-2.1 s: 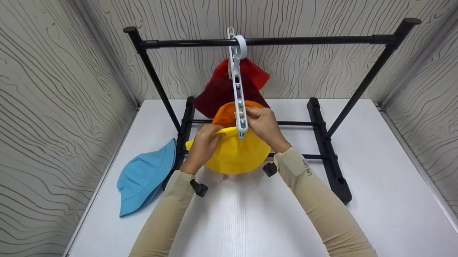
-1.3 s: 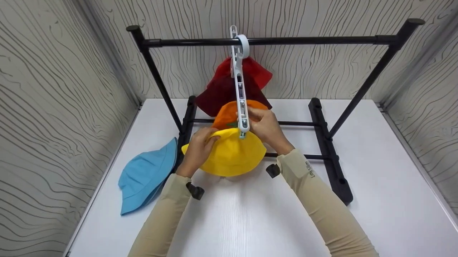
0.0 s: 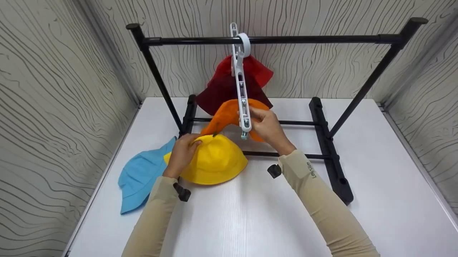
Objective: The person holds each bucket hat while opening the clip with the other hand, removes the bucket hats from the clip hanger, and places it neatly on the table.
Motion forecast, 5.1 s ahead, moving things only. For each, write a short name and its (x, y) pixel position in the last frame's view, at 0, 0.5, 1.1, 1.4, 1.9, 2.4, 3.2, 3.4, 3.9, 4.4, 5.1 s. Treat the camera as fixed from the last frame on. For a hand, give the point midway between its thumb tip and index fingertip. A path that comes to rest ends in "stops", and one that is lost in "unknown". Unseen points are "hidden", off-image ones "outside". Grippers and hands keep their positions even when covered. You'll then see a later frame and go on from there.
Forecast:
yellow bucket hat: (212, 160) (208, 160) (207, 160) (209, 160) (212, 160) (215, 163) (214, 166) (218, 169) stops
orange bucket hat: (231, 116) (231, 116) (231, 116) (231, 116) (231, 116) (231, 116) (235, 117) (235, 119) (236, 122) (239, 121) (242, 123)
left hand: (208, 144) (202, 146) (199, 146) (200, 145) (202, 145) (202, 150) (200, 152) (199, 149) (199, 138) (204, 129) (218, 119)
right hand: (245, 119) (246, 119) (247, 119) (247, 120) (247, 120) (247, 120) (249, 120) (249, 121) (253, 123) (261, 124) (273, 116)

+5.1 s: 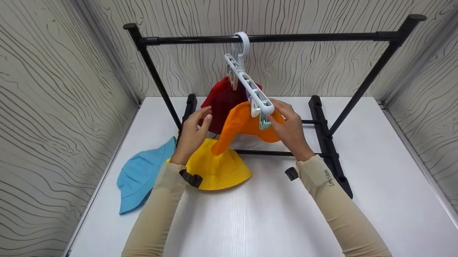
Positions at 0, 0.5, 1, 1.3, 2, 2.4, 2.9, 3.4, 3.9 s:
orange bucket hat: (242, 122) (242, 122) (242, 123) (242, 123) (246, 128) (247, 128) (248, 130) stops
left hand: (217, 118) (225, 113) (235, 108) (240, 105) (249, 102) (251, 101) stops
right hand: (273, 115) (275, 114) (271, 113) (269, 112) (263, 110) stops

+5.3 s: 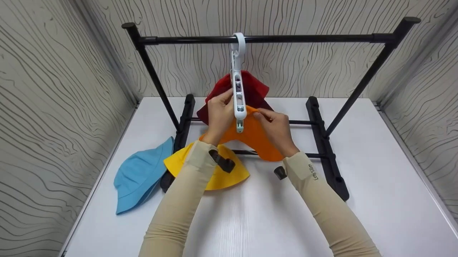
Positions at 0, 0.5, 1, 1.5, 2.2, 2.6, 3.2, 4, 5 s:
orange bucket hat: (250, 133) (251, 134) (253, 135) (254, 138) (258, 145) (261, 150) (264, 154) (269, 156) (271, 156)
left hand: (244, 96) (243, 97) (243, 101) (243, 103) (242, 109) (239, 114) (232, 121) (229, 127) (225, 130)
right hand: (259, 119) (261, 120) (265, 122) (267, 126) (272, 130) (274, 134) (278, 140) (284, 142) (289, 140)

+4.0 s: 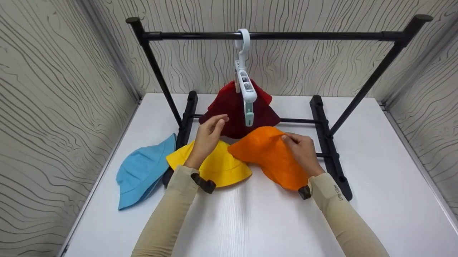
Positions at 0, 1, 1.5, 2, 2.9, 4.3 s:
orange bucket hat: (271, 154) (274, 154) (274, 153) (274, 156) (276, 160) (276, 163)
left hand: (232, 125) (228, 128) (227, 130) (226, 132) (223, 136) (219, 130)
right hand: (287, 140) (293, 139) (294, 139) (295, 141) (298, 142) (302, 141)

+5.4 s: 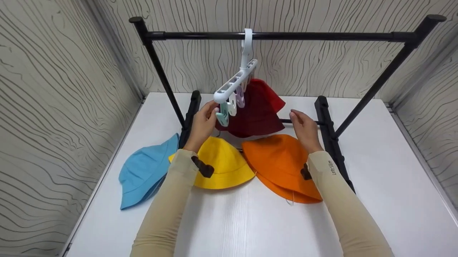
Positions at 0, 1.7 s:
left hand: (224, 110) (244, 85)
right hand: (296, 118) (266, 95)

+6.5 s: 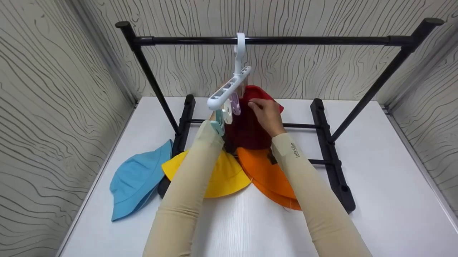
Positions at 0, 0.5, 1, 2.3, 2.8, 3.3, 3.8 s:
maroon bucket hat: (250, 125) (251, 124) (251, 122) (257, 124) (266, 125) (278, 127) (292, 131)
right hand: (254, 109) (256, 108) (259, 107) (276, 106) (289, 106) (306, 108) (322, 112)

